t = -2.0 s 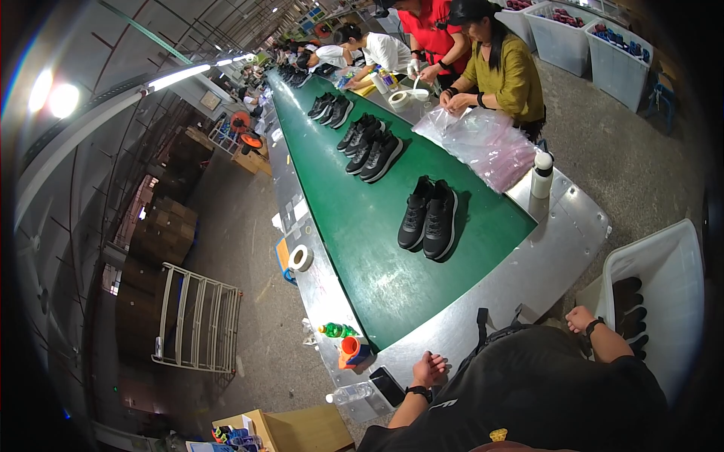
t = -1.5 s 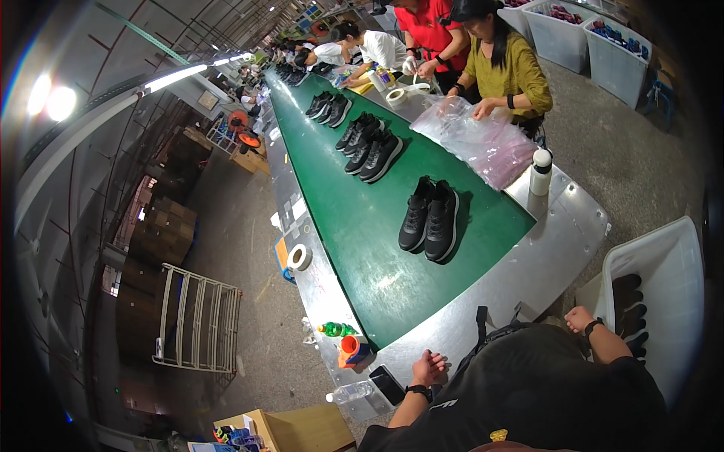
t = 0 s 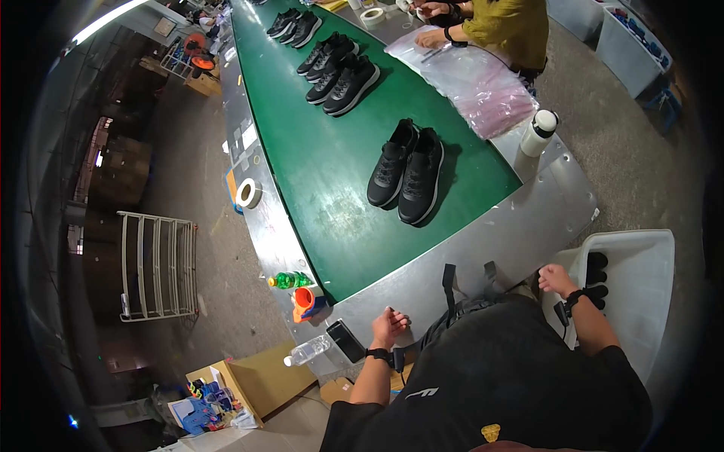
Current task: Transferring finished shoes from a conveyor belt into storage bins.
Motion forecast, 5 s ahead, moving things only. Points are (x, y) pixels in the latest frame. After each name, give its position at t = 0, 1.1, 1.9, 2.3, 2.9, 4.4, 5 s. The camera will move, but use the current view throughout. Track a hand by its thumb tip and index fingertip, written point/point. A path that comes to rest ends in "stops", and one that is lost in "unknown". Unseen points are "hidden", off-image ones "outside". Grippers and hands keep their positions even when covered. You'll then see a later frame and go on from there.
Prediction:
pair of black sneakers: (406, 172) (422, 157) (431, 233) (434, 267) (433, 268) (612, 305) (599, 279)
left hand: (388, 308)/(398, 312) (421, 140)/(426, 148) (429, 245)/(431, 244) (453, 312)/(446, 297) (415, 334)/(413, 329) (442, 309)/(437, 308) (441, 333)/(437, 332)
right hand: (542, 271)/(541, 275) (527, 241)/(526, 250) (530, 242)/(529, 247) (511, 254)/(509, 257) (446, 316)/(436, 298) (619, 305)/(615, 311) (578, 306)/(577, 309)

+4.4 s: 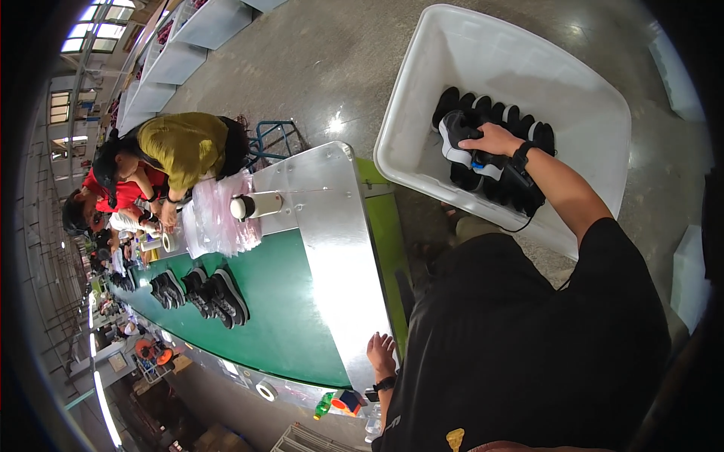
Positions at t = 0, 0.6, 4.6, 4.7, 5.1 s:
pair of black sneakers: (466, 147) (440, 143) hidden hidden hidden
left hand: (376, 334)/(379, 332) (397, 342)/(399, 340) (374, 344)/(382, 337) stops
right hand: (463, 147)/(477, 144) (456, 183)/(462, 181) unknown

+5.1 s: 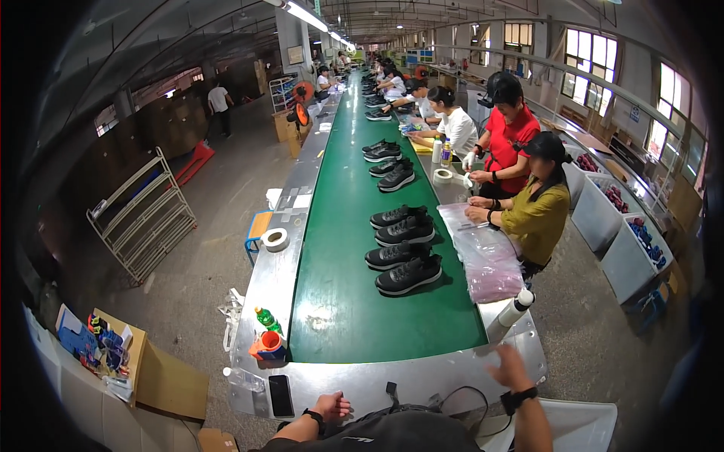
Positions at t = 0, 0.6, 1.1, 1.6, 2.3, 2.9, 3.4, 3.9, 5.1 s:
right hand: (488, 367)/(495, 351) (470, 398)/(479, 383) unknown

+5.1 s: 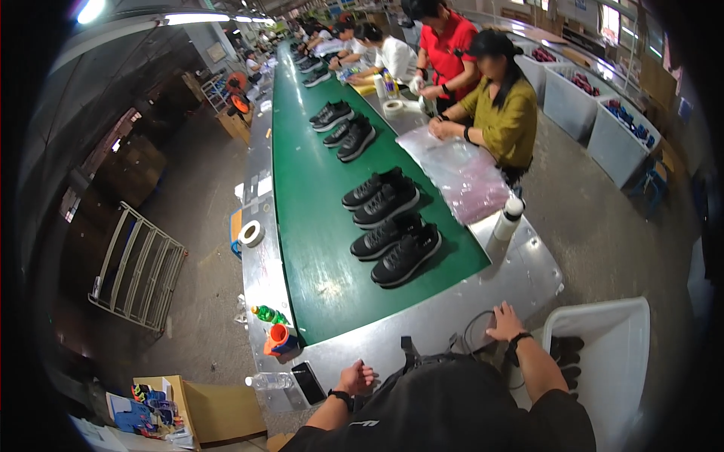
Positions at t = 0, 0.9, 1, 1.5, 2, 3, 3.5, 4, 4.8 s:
pair of black sneakers: (396, 249) (396, 249) (396, 249) (396, 249) (436, 210) (365, 331) (367, 313) (382, 328) (439, 359)
pair of black sneakers: (381, 197) (381, 197) (381, 197) (381, 197) (381, 197) (387, 207) (424, 243) (440, 301) (471, 331)
left hand: (359, 361)/(369, 369) (350, 322)/(354, 327) (359, 304)/(363, 308) (427, 236)/(418, 241) (418, 244)/(421, 251) (394, 374)/(383, 366) (395, 367)/(385, 362) (403, 383)/(397, 371) (403, 378)/(391, 364)
right hand: (488, 332)/(497, 306) (496, 304)/(499, 293) (495, 300)/(497, 289) (490, 281)/(488, 271) (474, 267)/(472, 258) (405, 200)/(400, 196) (438, 252)/(438, 252) (462, 325)/(462, 321) (461, 378)/(473, 363)

